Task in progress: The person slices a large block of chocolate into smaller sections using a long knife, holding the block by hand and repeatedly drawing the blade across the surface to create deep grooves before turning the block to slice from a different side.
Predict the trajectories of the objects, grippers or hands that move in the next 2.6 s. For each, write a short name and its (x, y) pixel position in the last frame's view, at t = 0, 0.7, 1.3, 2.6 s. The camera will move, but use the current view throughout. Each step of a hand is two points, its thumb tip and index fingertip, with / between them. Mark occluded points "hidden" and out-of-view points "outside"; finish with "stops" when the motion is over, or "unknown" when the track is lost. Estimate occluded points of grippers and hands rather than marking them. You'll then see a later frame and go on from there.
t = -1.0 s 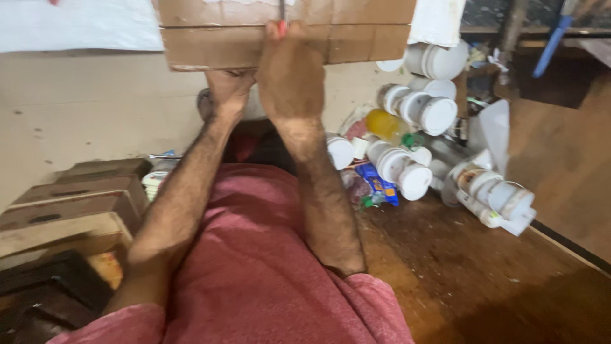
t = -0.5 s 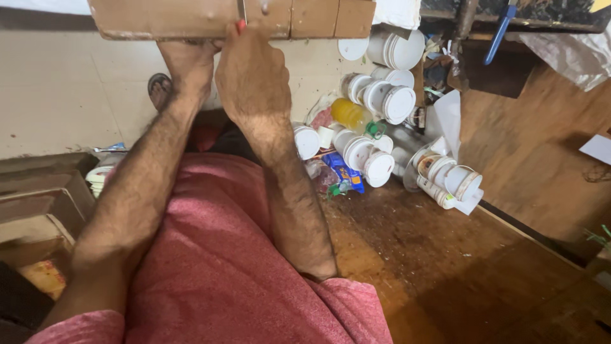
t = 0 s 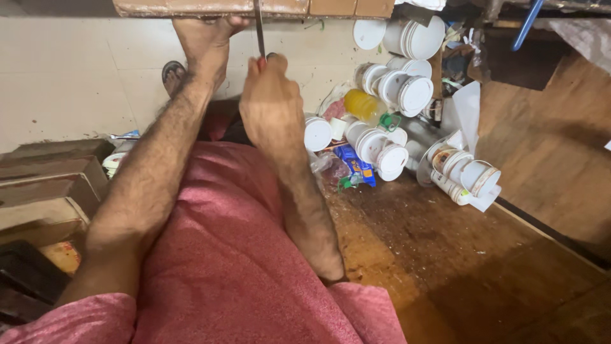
long knife with red handle: (259, 27) (250, 32) (244, 48) outside
left hand: (243, 16)/(231, 10) (242, 6)/(232, 8) (226, 4)/outside (196, 16)/(189, 4)
right hand: (252, 74)/(267, 82) (245, 82)/(261, 80) (247, 134)/(256, 137) outside

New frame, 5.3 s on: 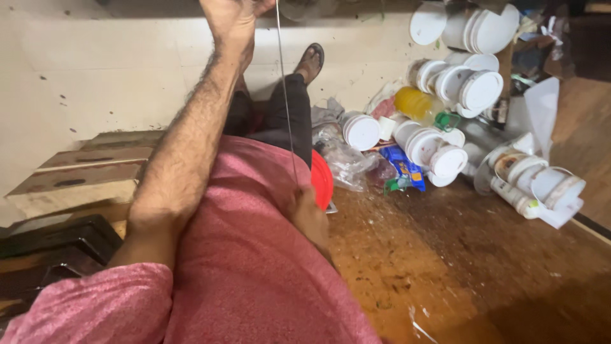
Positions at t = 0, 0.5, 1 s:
long knife with red handle: (284, 91) (487, 114) outside
left hand: outside outside (275, 24)/outside
right hand: (310, 211)/(321, 208) (387, 245)/(393, 251) outside

